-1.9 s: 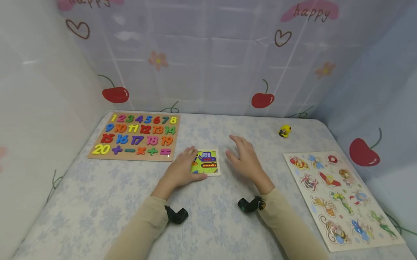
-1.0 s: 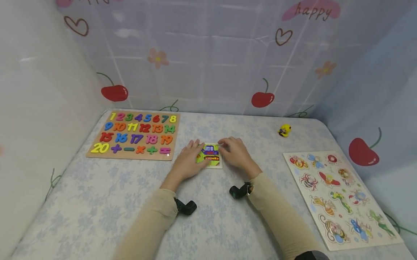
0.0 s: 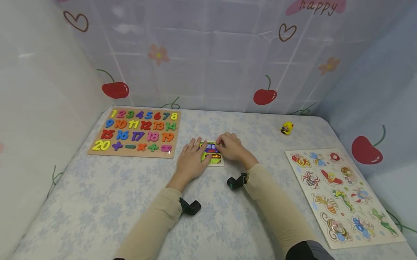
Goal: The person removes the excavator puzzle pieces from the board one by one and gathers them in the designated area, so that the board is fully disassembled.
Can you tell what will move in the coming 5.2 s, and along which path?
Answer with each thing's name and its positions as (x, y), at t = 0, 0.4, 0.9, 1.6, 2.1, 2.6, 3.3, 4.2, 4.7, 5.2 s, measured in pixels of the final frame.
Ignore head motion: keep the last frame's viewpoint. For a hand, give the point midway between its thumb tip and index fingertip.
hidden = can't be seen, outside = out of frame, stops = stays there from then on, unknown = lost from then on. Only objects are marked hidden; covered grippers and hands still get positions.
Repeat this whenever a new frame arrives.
green and blue corner jigsaw piece: (216, 147) (216, 146) (216, 145) (216, 144) (216, 143) (217, 143) (216, 143) (243, 132) (259, 132) (261, 139)
right hand: (218, 145) (216, 145) (216, 145) (215, 143) (215, 142) (215, 142) (214, 143) (241, 131) (258, 132) (260, 139)

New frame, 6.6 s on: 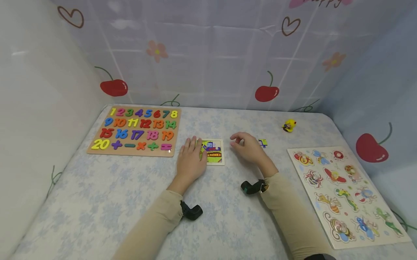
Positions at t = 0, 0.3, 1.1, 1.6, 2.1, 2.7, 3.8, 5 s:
jigsaw piece with cab window: (210, 145) (210, 145) (209, 144) (208, 143) (220, 140) (249, 141) hidden (249, 143)
right hand: (232, 141) (217, 144) (214, 145) (212, 141) (225, 137) (254, 139) (226, 140) (204, 146)

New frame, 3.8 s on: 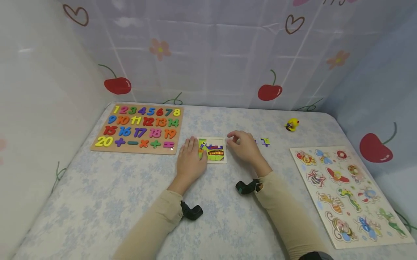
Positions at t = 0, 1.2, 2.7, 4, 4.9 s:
green corner jigsaw piece with excavator arm: (203, 143) (203, 143) (237, 141) hidden hidden
left hand: (202, 144) (200, 145) (200, 145) (212, 147) unknown
right hand: (228, 139) (206, 144) (240, 144) (222, 147) (230, 144)

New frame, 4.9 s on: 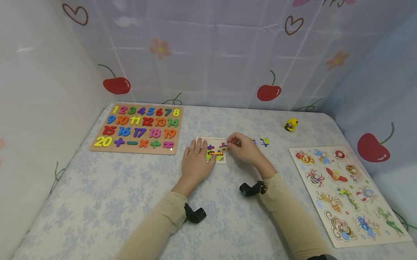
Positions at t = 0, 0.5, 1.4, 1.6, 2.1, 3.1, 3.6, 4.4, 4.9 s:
purple and red edge jigsaw piece: (223, 147) (258, 153) (269, 157) stops
purple and red cross-shaped jigsaw piece: (211, 149) (211, 149) (211, 149) (211, 149) (211, 149) (211, 149) (211, 149) (213, 142) (239, 149)
right hand: (229, 144) (264, 149) (272, 151) (265, 147) (230, 144) (214, 148) (214, 148) (216, 139) (243, 146)

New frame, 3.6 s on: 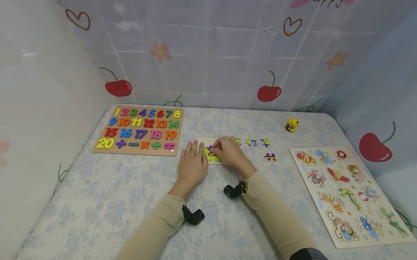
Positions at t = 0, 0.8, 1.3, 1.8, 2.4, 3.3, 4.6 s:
purple and red cross-shaped jigsaw piece: (211, 149) (213, 143) (239, 149) (255, 154) stops
right hand: (214, 149) (217, 140) (243, 146) (259, 151) (256, 151) (211, 146) (211, 142)

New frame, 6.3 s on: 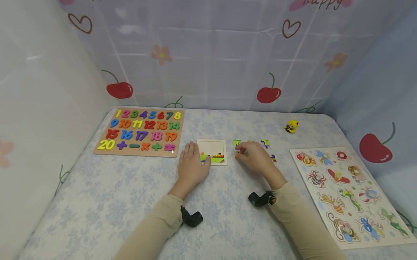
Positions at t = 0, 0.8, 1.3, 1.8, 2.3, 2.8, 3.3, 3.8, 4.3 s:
green corner jigsaw piece with red track: (220, 158) (221, 157) (223, 156) (256, 171) (278, 178) stops
right hand: (236, 153) (220, 157) (223, 155) (256, 168) (278, 175) (276, 174) (252, 164) (219, 157) (214, 158)

